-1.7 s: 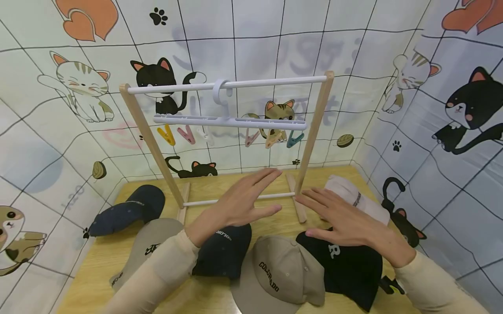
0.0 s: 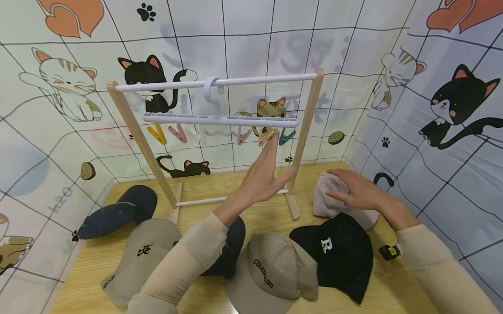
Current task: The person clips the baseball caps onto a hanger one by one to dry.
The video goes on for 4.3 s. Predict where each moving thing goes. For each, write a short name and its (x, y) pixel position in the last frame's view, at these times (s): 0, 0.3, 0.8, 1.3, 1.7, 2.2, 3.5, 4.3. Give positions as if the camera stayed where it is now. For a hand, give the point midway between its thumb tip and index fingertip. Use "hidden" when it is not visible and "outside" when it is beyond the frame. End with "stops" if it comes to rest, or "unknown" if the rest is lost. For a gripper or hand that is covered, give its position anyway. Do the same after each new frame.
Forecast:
pale pink baseball cap: (341, 201) (341, 201) (341, 201) (346, 198) (346, 197) (350, 197) (356, 198) (341, 188)
left hand: (290, 149) (292, 146) (295, 141) (295, 141) (296, 141) (299, 140) (294, 145) (290, 145)
right hand: (330, 182) (330, 178) (327, 174) (325, 177) (323, 176) (325, 180) (343, 173) (347, 166)

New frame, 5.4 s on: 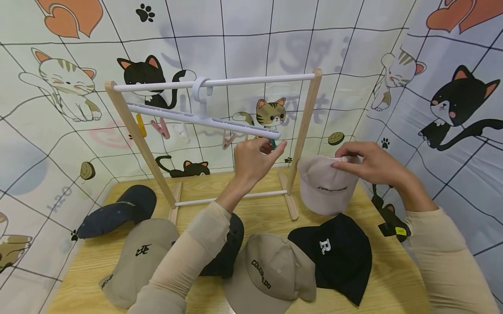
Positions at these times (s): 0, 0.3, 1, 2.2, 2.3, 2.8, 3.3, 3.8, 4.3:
pale pink baseball cap: (327, 184) (319, 188) (308, 192) (288, 194) (288, 194) (292, 194) (295, 192) stops
right hand: (339, 166) (336, 168) (309, 166) (293, 171) (293, 170) (293, 166) (294, 165) (295, 162) (295, 160)

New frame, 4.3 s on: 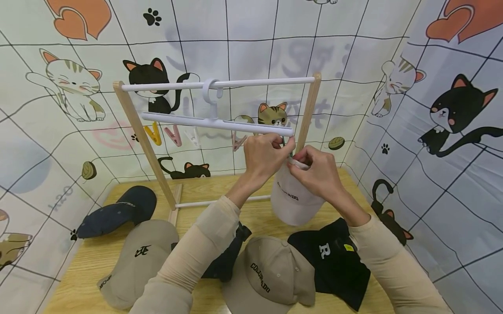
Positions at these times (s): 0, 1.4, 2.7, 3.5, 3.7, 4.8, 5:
pale pink baseball cap: (296, 193) (285, 191) (284, 193) stops
white hanger with colored clips: (218, 124) (217, 123) (220, 123) (220, 121) (221, 120) (225, 115) (222, 114)
left hand: (289, 145) (286, 147) (289, 146) (289, 148) (288, 149) (285, 158) (284, 161)
right hand: (296, 164) (293, 160) (294, 159) (290, 162) (289, 162) (288, 172) (291, 173)

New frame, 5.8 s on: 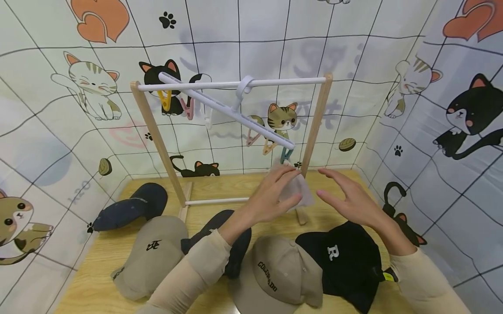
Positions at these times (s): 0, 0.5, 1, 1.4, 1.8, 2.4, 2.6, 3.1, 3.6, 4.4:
black cap with letter R: (343, 262) (343, 262) (343, 262) (343, 262) (343, 262) (347, 264) (346, 264) (342, 262) (337, 256) (326, 230)
left hand: (304, 184) (329, 203) (357, 218) (372, 231) (379, 238) (382, 247) (379, 248) (371, 246) (359, 236) (324, 210)
right hand: (322, 180) (341, 183) (361, 184) (374, 185) (378, 187) (381, 189) (381, 190) (378, 189) (369, 188) (344, 179)

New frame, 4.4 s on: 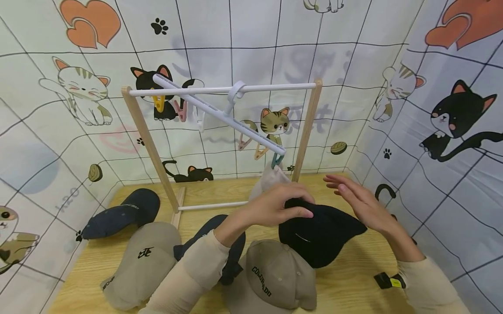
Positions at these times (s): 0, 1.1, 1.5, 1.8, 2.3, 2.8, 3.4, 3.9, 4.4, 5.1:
black cap with letter R: (317, 232) (246, 210) (226, 204) (217, 206) (220, 208) (222, 211) (222, 214) (222, 214) (222, 214) (235, 209)
left hand: (317, 212) (243, 186) (219, 183) (213, 182) (215, 185) (219, 189) (219, 191) (220, 192) (221, 192) (234, 183)
right hand: (335, 181) (289, 172) (273, 167) (268, 159) (266, 151) (265, 147) (267, 141) (263, 143) stops

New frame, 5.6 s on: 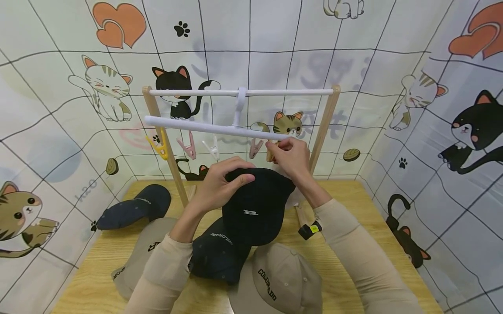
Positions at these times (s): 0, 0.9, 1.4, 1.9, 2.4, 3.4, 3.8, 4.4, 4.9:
black cap with letter R: (255, 206) (268, 202) (271, 202) (272, 204) (271, 204) (271, 203) (271, 203) (272, 201) (269, 199)
left hand: (257, 175) (274, 174) (274, 172) (272, 173) (266, 170) (265, 167) (265, 166) (266, 163) (265, 161)

